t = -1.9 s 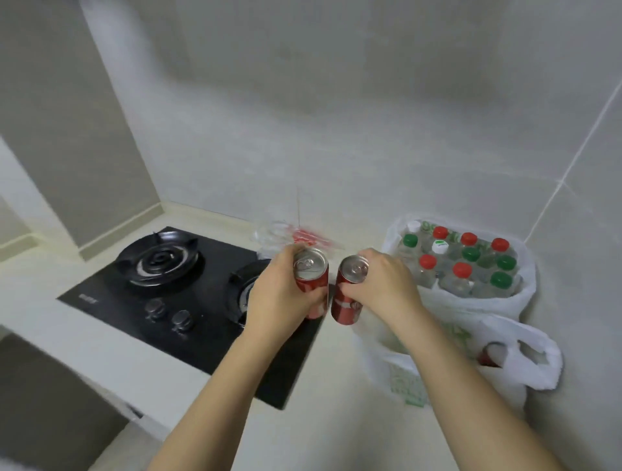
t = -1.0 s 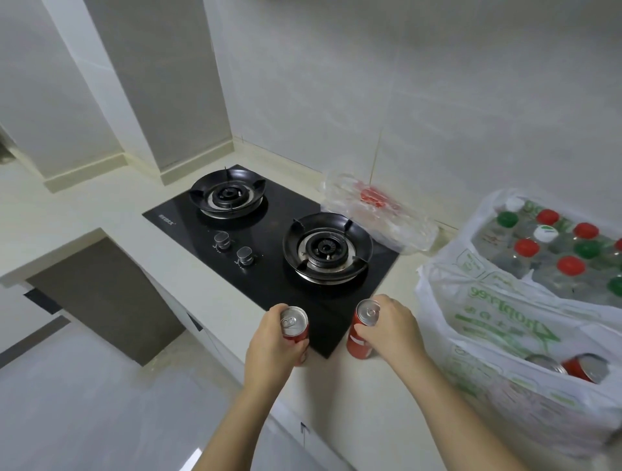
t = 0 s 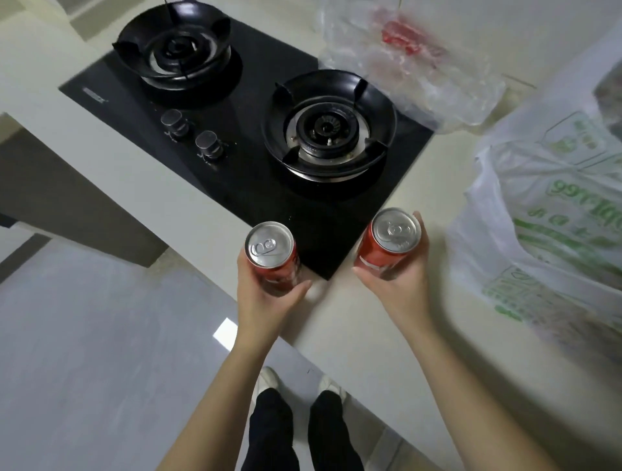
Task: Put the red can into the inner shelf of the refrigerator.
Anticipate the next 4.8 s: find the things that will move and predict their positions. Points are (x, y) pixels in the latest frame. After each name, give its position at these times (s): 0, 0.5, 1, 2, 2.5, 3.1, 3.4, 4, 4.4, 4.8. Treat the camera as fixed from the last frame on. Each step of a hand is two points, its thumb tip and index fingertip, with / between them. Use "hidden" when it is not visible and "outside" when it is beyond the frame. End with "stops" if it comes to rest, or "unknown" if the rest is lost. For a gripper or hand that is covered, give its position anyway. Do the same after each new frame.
red cola can: (272, 256) (269, 253) (261, 238) hidden hidden hidden hidden hidden hidden hidden
red cola can: (389, 242) (392, 240) (392, 221) hidden hidden hidden hidden hidden hidden hidden
left hand: (314, 281)/(263, 240) (305, 270)/(283, 248) (303, 262)/(271, 238) unknown
right hand: (356, 275)/(407, 223) (347, 261)/(374, 242) (346, 252)/(372, 225) unknown

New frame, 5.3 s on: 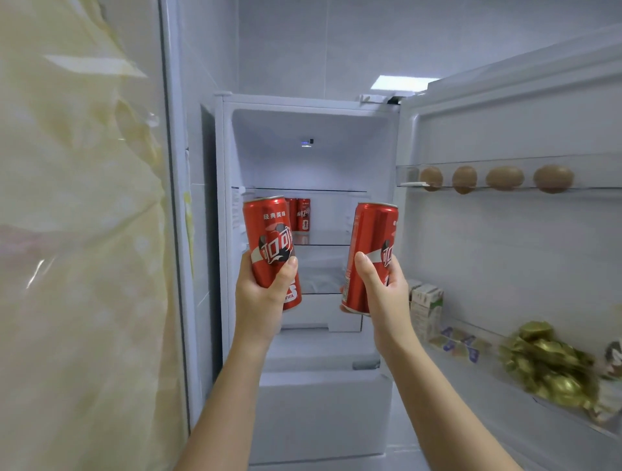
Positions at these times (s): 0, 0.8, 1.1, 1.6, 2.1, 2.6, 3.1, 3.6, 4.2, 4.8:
red cola can: (272, 253) (286, 236) (290, 226) (296, 219) (304, 222) (314, 218) (317, 216) stops
red cola can: (369, 257) (338, 238) (336, 229) (329, 220) (325, 222) (331, 219) stops
left hand: (294, 260)/(278, 247) (297, 236)/(289, 232) (303, 231)/(291, 222) (307, 228)/(295, 216) (312, 227)/(302, 221) (321, 225)/(308, 220) (320, 224)/(311, 227) (310, 228)/(311, 229) (321, 223)/(320, 223) (350, 225)/(341, 210)
right hand: (356, 255)/(360, 245) (330, 232)/(336, 230) (325, 230)/(337, 222) (317, 228)/(333, 215) (316, 230)/(329, 219) (319, 229)/(330, 229) (323, 229)/(330, 230) (327, 229)/(331, 230) (334, 230)/(336, 226) (363, 236)/(352, 217)

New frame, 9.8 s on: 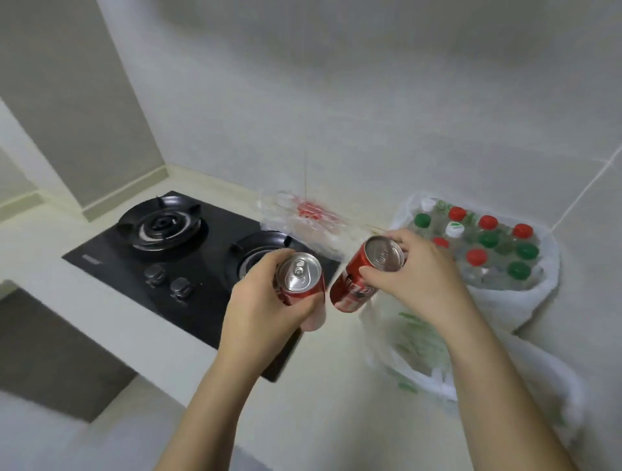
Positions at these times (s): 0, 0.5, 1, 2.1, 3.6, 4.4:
red cola can: (302, 288) (230, 371) (234, 369) (198, 378) hidden hidden
red cola can: (365, 274) (299, 353) (301, 351) (283, 344) hidden hidden
left hand: (320, 298)/(308, 257) (245, 374)/(227, 348) (255, 385)/(218, 356) (237, 392)/(218, 387) unknown
right hand: (360, 273)/(373, 244) (293, 355)/(301, 330) (285, 376)/(303, 326) (266, 381)/(274, 355) unknown

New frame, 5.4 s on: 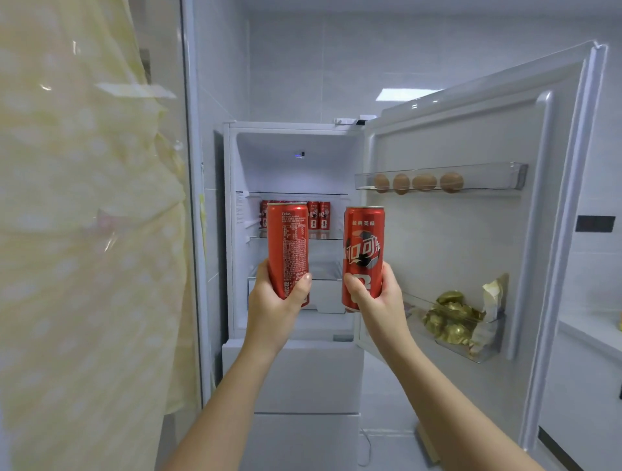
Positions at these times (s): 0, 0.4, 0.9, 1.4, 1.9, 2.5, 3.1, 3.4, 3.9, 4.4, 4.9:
red cola can: (289, 253) (272, 237) (268, 228) (274, 218) (293, 219) (316, 218) (320, 219) stops
red cola can: (363, 257) (329, 239) (313, 228) (305, 216) (316, 218) (334, 217) stops
left hand: (309, 274)/(291, 257) (284, 249)/(273, 238) (276, 233)/(266, 227) (284, 223)/(273, 219) (299, 224)/(289, 219) (320, 223)/(311, 223) (321, 225)/(312, 227) (319, 226)/(313, 225) (321, 227)/(313, 224) (321, 223)/(314, 208) (362, 285)/(356, 265)
right hand: (346, 276)/(356, 257) (315, 250)/(322, 240) (301, 234)/(311, 225) (298, 224)/(305, 216) (305, 223)/(317, 219) (324, 223)/(330, 225) (333, 228)/(336, 229) (332, 229)/(335, 229) (330, 228)/(333, 229) (330, 233)/(327, 218) (382, 290)/(384, 259)

